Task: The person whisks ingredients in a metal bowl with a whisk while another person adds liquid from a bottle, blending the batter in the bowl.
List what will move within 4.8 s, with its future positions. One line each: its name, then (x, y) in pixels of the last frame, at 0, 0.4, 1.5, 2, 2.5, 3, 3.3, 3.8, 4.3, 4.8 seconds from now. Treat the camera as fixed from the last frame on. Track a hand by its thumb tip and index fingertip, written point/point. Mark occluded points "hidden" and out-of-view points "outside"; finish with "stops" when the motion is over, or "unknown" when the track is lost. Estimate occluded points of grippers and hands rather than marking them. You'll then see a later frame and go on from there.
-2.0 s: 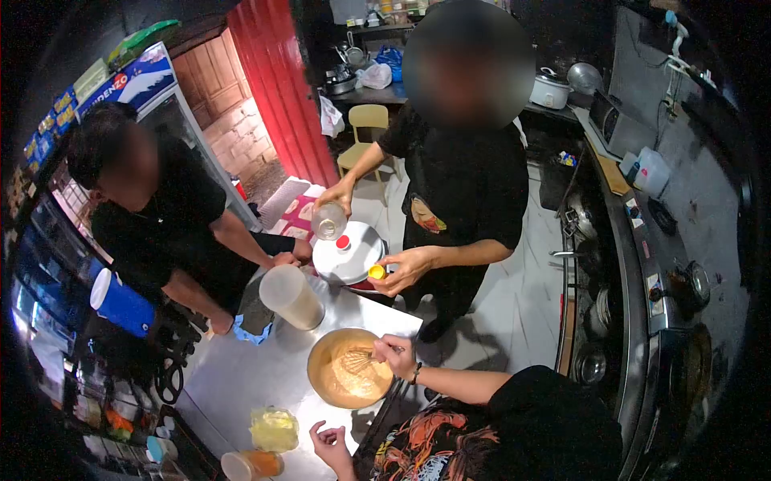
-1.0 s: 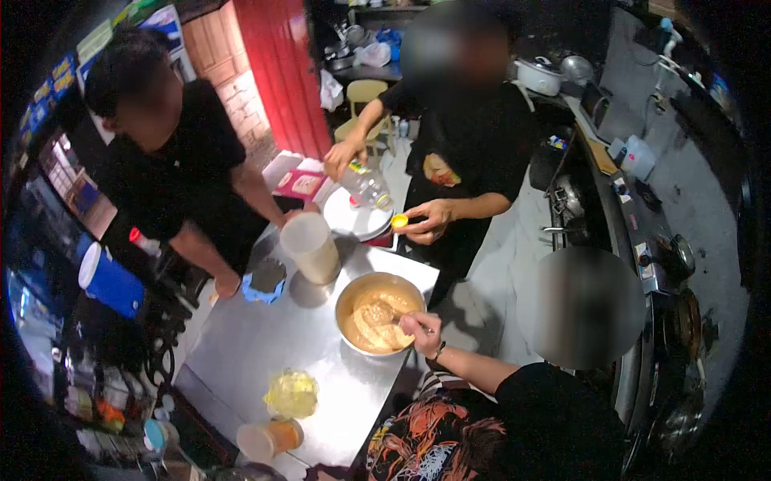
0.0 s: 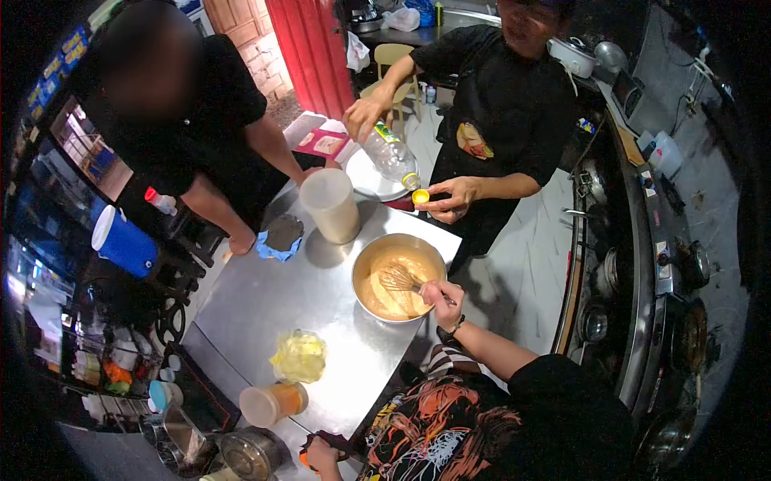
left hand: (330, 446)/(326, 444) (333, 448)/(325, 444) (336, 450)/(325, 446) (343, 450)/(324, 446) (345, 450)/(324, 446) (339, 450)/(323, 446) (340, 450)/(324, 446) (337, 449)/(323, 445) (339, 451)/(322, 446) (378, 398)/(361, 393)
right hand: (431, 283)/(430, 296) (430, 284)/(426, 295) (430, 288)/(426, 299) (430, 288)/(427, 300) (431, 288)/(428, 302) (430, 287)/(429, 302) (431, 288)/(430, 301) (431, 291)/(432, 303) (433, 291)/(434, 302) (448, 276)/(442, 290)

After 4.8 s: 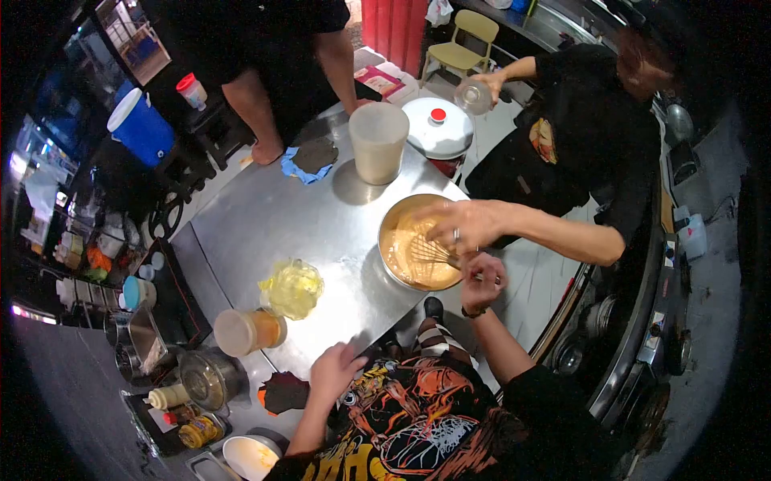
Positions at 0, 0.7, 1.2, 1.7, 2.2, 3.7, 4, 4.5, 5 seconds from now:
metal wire whisk: (448, 259) (452, 230) (439, 252) (436, 226) (422, 202) (449, 226) (418, 222) (451, 248) (454, 204)
metal mixing bowl with batter: (425, 242) (426, 245) (405, 253) (401, 245) (403, 245) (409, 243) (422, 241) (424, 238) (436, 241)
left hand: (365, 360)/(348, 349) (415, 287)/(401, 274) (399, 298)/(384, 285) (406, 291)/(385, 280) (412, 292)/(393, 290) (415, 285)/(395, 282) (424, 286)/(401, 270) (428, 284)/(410, 277) (434, 283)/(416, 276)
right hand: (487, 260)/(474, 271) (487, 205)/(486, 225) (470, 175)/(470, 207) (447, 162)/(451, 187) (408, 155)/(425, 176) (430, 179)/(450, 194) (416, 238)/(429, 240) (477, 244)/(482, 254) (425, 154)/(432, 164)

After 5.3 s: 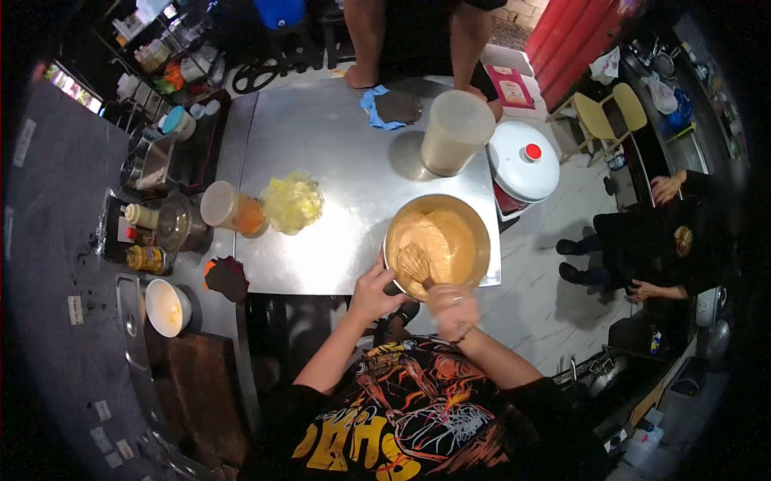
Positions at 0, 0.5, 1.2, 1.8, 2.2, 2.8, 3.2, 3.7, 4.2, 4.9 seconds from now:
metal wire whisk: (425, 278) (471, 255) (469, 272) (460, 258) (410, 290) (456, 262) (423, 255) (389, 242) (416, 237) (448, 244)
metal mixing bowl with batter: (436, 247) (435, 253) (427, 255) (429, 264) (427, 253) (422, 258) (419, 254) (410, 250) stops
left hand: (408, 290)/(398, 272) (405, 294)/(391, 275) (405, 300)/(387, 283) (402, 305)/(388, 292) (395, 297)/(388, 281) (387, 297)/(376, 277) (380, 288)/(375, 267) (364, 276)/(365, 251) (350, 269)/(360, 246) (325, 306)/(319, 296)
right hand: (438, 308)/(445, 312) (503, 195)/(506, 219) (501, 222)/(499, 248) (457, 190)/(463, 209) (408, 317)/(417, 323) (489, 198)/(489, 219) (444, 251)/(438, 270) (430, 241)/(419, 257) (455, 235)/(458, 237) (477, 235)/(474, 236)

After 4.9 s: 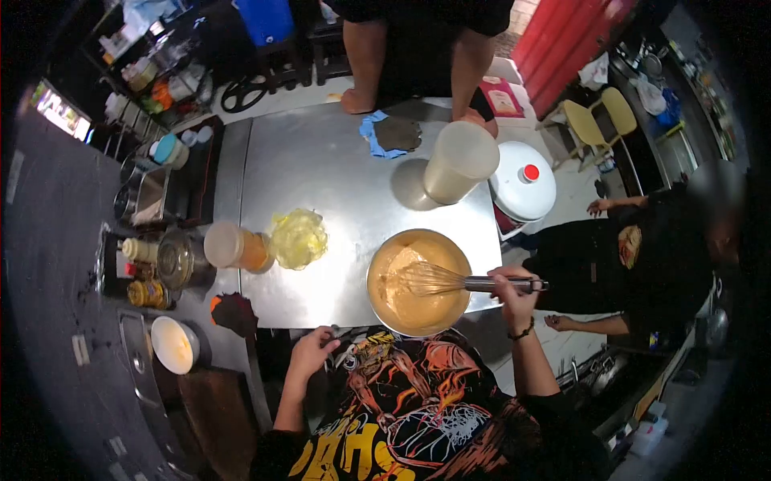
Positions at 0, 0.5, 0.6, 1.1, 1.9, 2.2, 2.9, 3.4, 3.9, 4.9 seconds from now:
metal wire whisk: (461, 283) (461, 292) (460, 291) (465, 290) (437, 269) (435, 249) (429, 288) (447, 262) (426, 275) (424, 303)
metal mixing bowl with batter: (418, 283) (418, 283) (418, 283) (418, 283) (421, 276) (421, 261) (397, 272) (412, 283) (425, 277) (388, 286)
left hand: (339, 340)/(331, 330) (367, 377)/(363, 375) (369, 376)/(366, 375) (371, 374)/(361, 373) (397, 319)/(389, 302) (394, 303)/(388, 285) (367, 307)/(361, 287) (380, 319)/(370, 305) (400, 322)/(389, 310) (367, 330)/(354, 321)
right hand: (489, 273)/(485, 274) (476, 290)/(476, 284) (478, 292)/(479, 286) (479, 286)/(481, 282) (445, 276)/(452, 264) (478, 241)/(471, 251) (479, 248)/(472, 273) (481, 238)/(470, 260) (468, 235)/(462, 262) (463, 277)/(462, 282)

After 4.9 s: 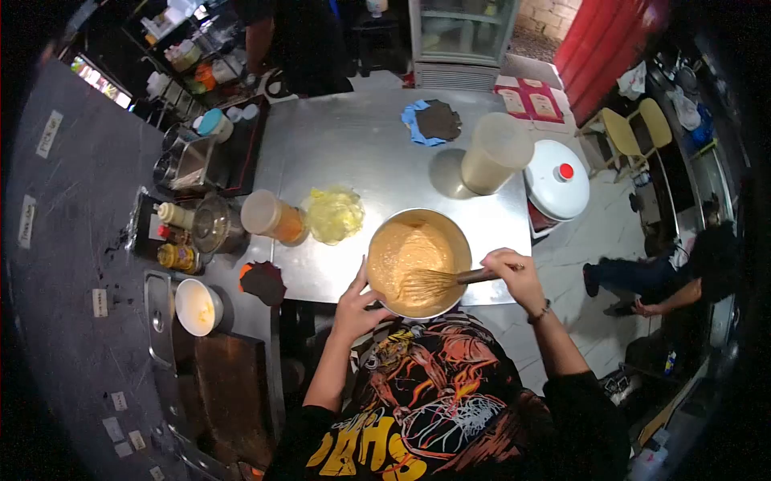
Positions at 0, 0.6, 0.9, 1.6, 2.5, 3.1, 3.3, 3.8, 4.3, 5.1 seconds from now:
metal wire whisk: (452, 280) (448, 285) (453, 272) (451, 260) (445, 250) (460, 249) (459, 240) (443, 267) (441, 244) (447, 231)
metal mixing bowl with batter: (418, 262) (417, 240) (433, 234) (442, 224) (451, 230) (461, 234) (457, 232) (458, 234) (456, 232) (453, 228)
left hand: (392, 304)/(381, 294) (373, 283)/(368, 271) (376, 279)/(375, 266) (378, 272)/(378, 256) (379, 266)/(380, 252) (387, 271)/(391, 257) stops
right hand: (492, 257)/(490, 263) (477, 311)/(478, 293) (478, 302)/(481, 284) (473, 290)/(475, 273) (478, 284)/(468, 260) (482, 272)/(478, 265) (477, 269)/(476, 250) (468, 290)/(462, 274) (462, 270)/(456, 252) (470, 262)/(461, 240)

